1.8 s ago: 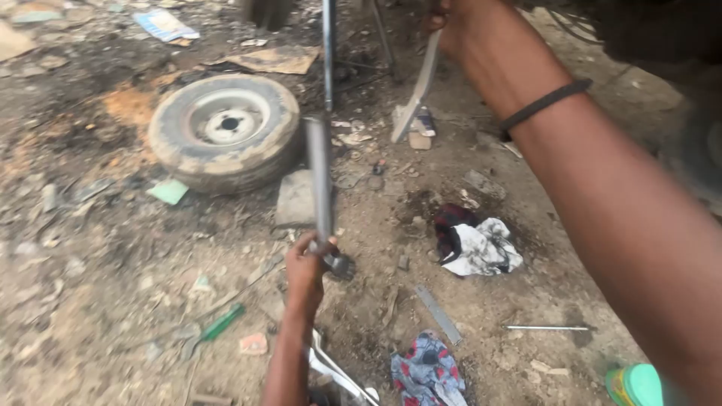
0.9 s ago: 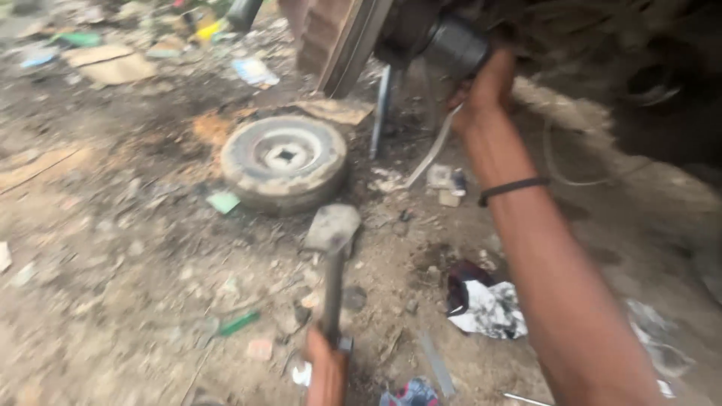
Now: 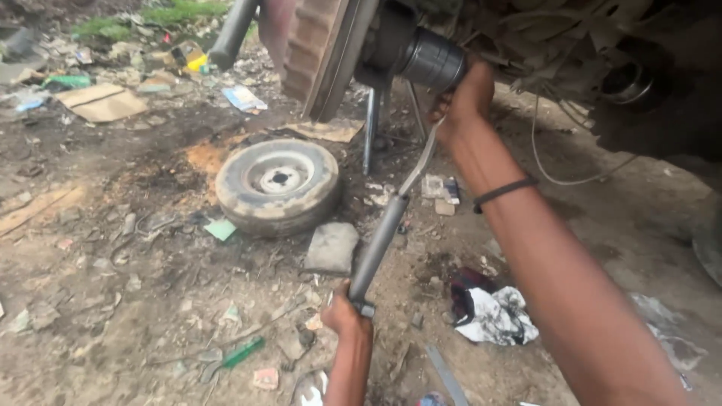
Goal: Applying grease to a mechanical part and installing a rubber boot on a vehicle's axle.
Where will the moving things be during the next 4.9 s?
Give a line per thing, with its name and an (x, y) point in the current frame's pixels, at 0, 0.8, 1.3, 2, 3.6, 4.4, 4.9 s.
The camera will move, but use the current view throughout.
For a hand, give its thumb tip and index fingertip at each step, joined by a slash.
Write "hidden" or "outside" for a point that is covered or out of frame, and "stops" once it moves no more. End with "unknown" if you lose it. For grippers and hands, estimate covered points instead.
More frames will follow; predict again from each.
T-shaped steel pipe handle: (377, 254) (404, 227) (411, 213) (414, 211) (387, 178) (406, 210) (424, 219)
chrome ratchet wrench: (429, 150) (437, 128) (441, 121) (443, 120) hidden (436, 105) (464, 104)
blue rag with red flowers: (431, 400) (431, 400) (431, 400) (431, 400) (431, 400) (400, 304) (392, 318)
left hand: (347, 282)/(345, 292) (364, 259)/(365, 266) (364, 251)/(370, 261) (368, 260)/(374, 260) (373, 319)/(383, 328) (350, 279)/(366, 272) (335, 291)/(342, 292)
right hand: (475, 51)/(452, 81) (464, 46)/(448, 51) (473, 51)/(464, 51) (486, 37)/(472, 50) unknown

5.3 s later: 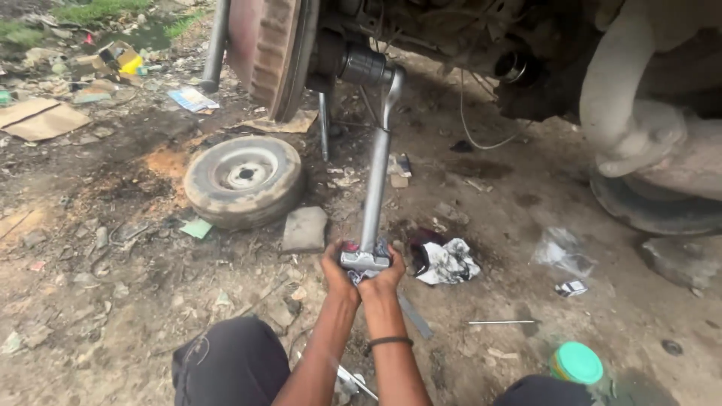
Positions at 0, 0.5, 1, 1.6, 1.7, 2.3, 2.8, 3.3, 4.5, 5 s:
chrome ratchet wrench: (390, 101) (386, 92) (386, 94) (390, 96) (375, 103) (385, 97) (386, 100) (382, 104) (376, 103) (369, 109)
blue rag with red flowers: (364, 262) (363, 254) (371, 262) (372, 273) (367, 271) (375, 264) (376, 266) (384, 272) (387, 290) (387, 282)
left hand: (339, 239)/(349, 242) (341, 239)/(348, 239) (342, 246)/(354, 248) (351, 242)/(358, 246) (350, 244)/(359, 245) (351, 249)/(360, 246) (351, 253)/(362, 251) (322, 273)/(334, 270) (359, 266)/(372, 266) (358, 266)/(377, 262)
right hand: (393, 243)/(377, 235) (390, 242)/(373, 236) (394, 249)/(376, 240) (389, 243)/(369, 243) (386, 244)/(368, 247) (395, 237)/(370, 242) (396, 246)/(379, 247) (403, 250)/(384, 250) (405, 254)/(385, 257) (410, 253)/(394, 254)

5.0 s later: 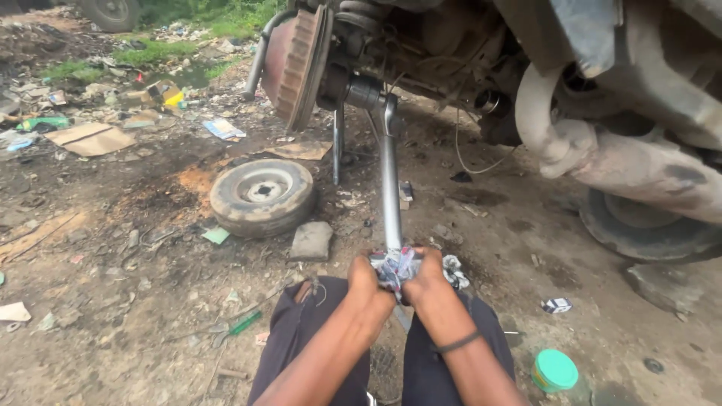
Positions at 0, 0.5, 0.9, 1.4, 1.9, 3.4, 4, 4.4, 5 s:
T-shaped steel pipe handle: (390, 197) (404, 196) (404, 200) (408, 191) (408, 192) (404, 174) (411, 164) (414, 157) (393, 181)
chrome ratchet wrench: (388, 117) (403, 112) (401, 115) (410, 103) (406, 109) (398, 99) (401, 97) (398, 89) (386, 103)
blue rag with red flowers: (396, 268) (425, 293) (421, 305) (402, 292) (404, 293) (408, 275) (420, 262) (427, 258) (418, 281)
left hand: (371, 253)/(388, 250) (383, 250)/(398, 248) (389, 252)/(393, 246) (354, 232)/(375, 241) (393, 232)/(431, 233) (396, 218)/(414, 221) (398, 208)/(410, 220) (401, 206)/(415, 208) (394, 246)/(396, 237)
right hand: (419, 247)/(404, 248) (441, 229)/(403, 236) (449, 230)/(390, 222) (429, 222)/(404, 233) (424, 228)/(415, 239) (439, 215)/(424, 221) (444, 208)/(428, 212) (444, 207)/(428, 210) (412, 219)/(379, 211)

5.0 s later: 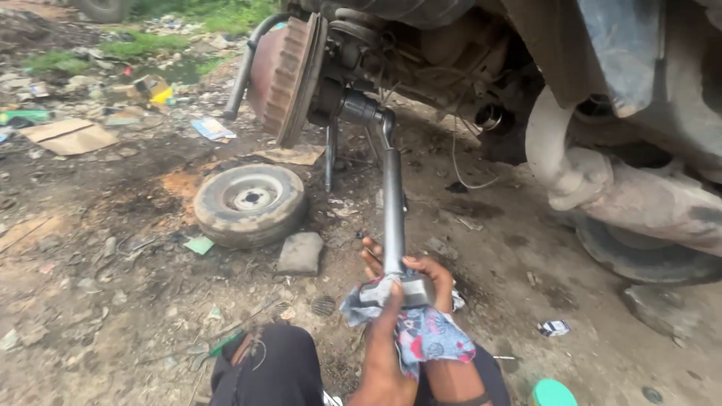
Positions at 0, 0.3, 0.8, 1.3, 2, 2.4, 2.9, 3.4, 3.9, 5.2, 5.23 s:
T-shaped steel pipe handle: (394, 217) (369, 224) (378, 225) (378, 226) (361, 197) (360, 192) (363, 193) (365, 196) (360, 185) (359, 202) (358, 203)
chrome ratchet wrench: (387, 132) (360, 136) (377, 145) (389, 146) (376, 132) (375, 132) (377, 127) (373, 136) hidden (375, 132) (375, 133)
blue rag with red flowers: (423, 333) (396, 333) (375, 292) (359, 292) (352, 243) (354, 232) (356, 243) (357, 252) (359, 248) (359, 263) (358, 263)
left hand: (396, 293)/(398, 279) (378, 293)/(377, 280) (393, 298)/(384, 267) (364, 283)/(357, 278) (325, 229)/(333, 230) (323, 216)/(331, 220) (326, 227)/(338, 226) (330, 233)/(339, 231) (328, 230)/(337, 229) (330, 241)/(340, 238) (331, 239)/(340, 235)
right hand: (416, 261)/(377, 248) (378, 216)/(365, 217) (371, 114)/(369, 126) (390, 115)/(386, 122) (385, 103)/(373, 107) (385, 103)/(369, 107) (390, 94)/(364, 104) (386, 96)/(380, 105) (389, 77)/(386, 80) (388, 121)/(384, 120) (389, 128)/(382, 133)

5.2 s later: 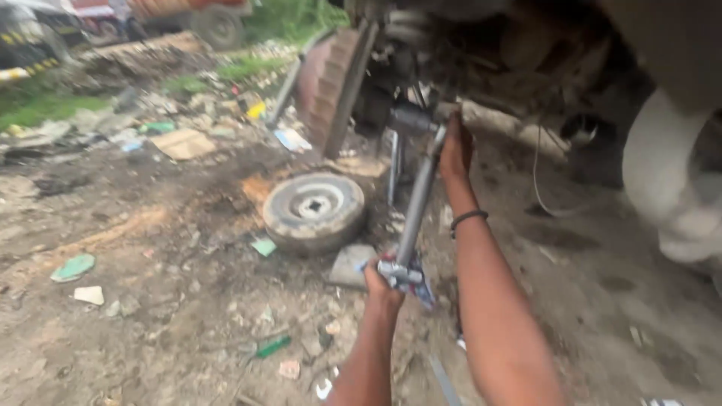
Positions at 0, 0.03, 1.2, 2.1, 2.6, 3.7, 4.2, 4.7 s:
T-shaped steel pipe handle: (415, 214) (412, 216) (400, 206) (409, 212) (404, 215) (387, 207) (367, 249) (339, 283)
chrome ratchet wrench: (438, 141) (437, 142) (445, 136) (441, 146) (435, 148) (431, 139) (408, 178) (393, 273)
blue rag with red flowers: (408, 280) (406, 280) (361, 257) (379, 262) (375, 266) (358, 255) (337, 294) (298, 321)
left hand: (380, 253)/(391, 250) (381, 250)/(391, 248) (393, 246)/(400, 246) (391, 256)/(391, 255) (389, 267)/(390, 264) (382, 268)/(385, 266) (363, 308)/(357, 291) unknown
right hand: (453, 129)/(450, 128) (453, 137)/(447, 142) (421, 252)/(408, 249) (415, 259)/(403, 253) (414, 263)/(405, 258) (429, 259)/(408, 256) (437, 121)/(431, 125) (408, 221)/(401, 235)

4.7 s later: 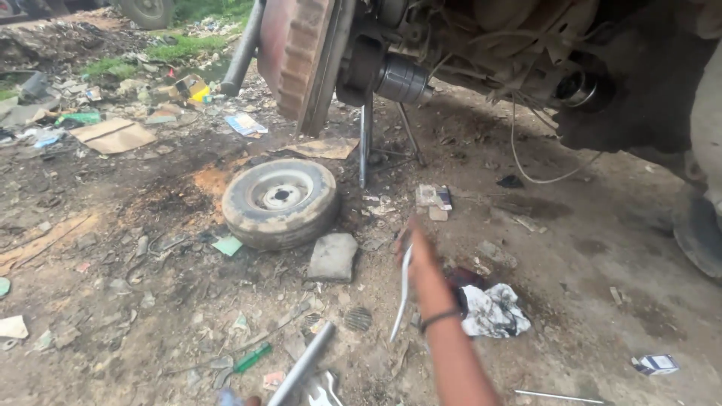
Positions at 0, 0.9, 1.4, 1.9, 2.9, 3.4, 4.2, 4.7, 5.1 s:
T-shaped steel pipe handle: (347, 306) (299, 364) (281, 370) (281, 370) (281, 370) (281, 370) (215, 352) outside outside
chrome ratchet wrench: (404, 282) (353, 335) (322, 366) (343, 364) outside outside stops
blue rag with red flowers: (299, 361) outside (236, 404) (236, 404) (236, 404) (226, 403) outside outside outside
short socket extension bar: (428, 91) (424, 105) (417, 253) (377, 334) outside outside stops
bunch of steel spanners: (324, 391) (324, 391) (324, 391) (324, 391) (324, 391) outside outside outside outside
right hand: (409, 217)/(402, 234) (436, 96)/(426, 96) (429, 228)/(418, 235) (369, 313)/(376, 334) (288, 375)/(286, 388) outside/(349, 403) (318, 394)/(334, 388) outside (255, 374)/(246, 367)

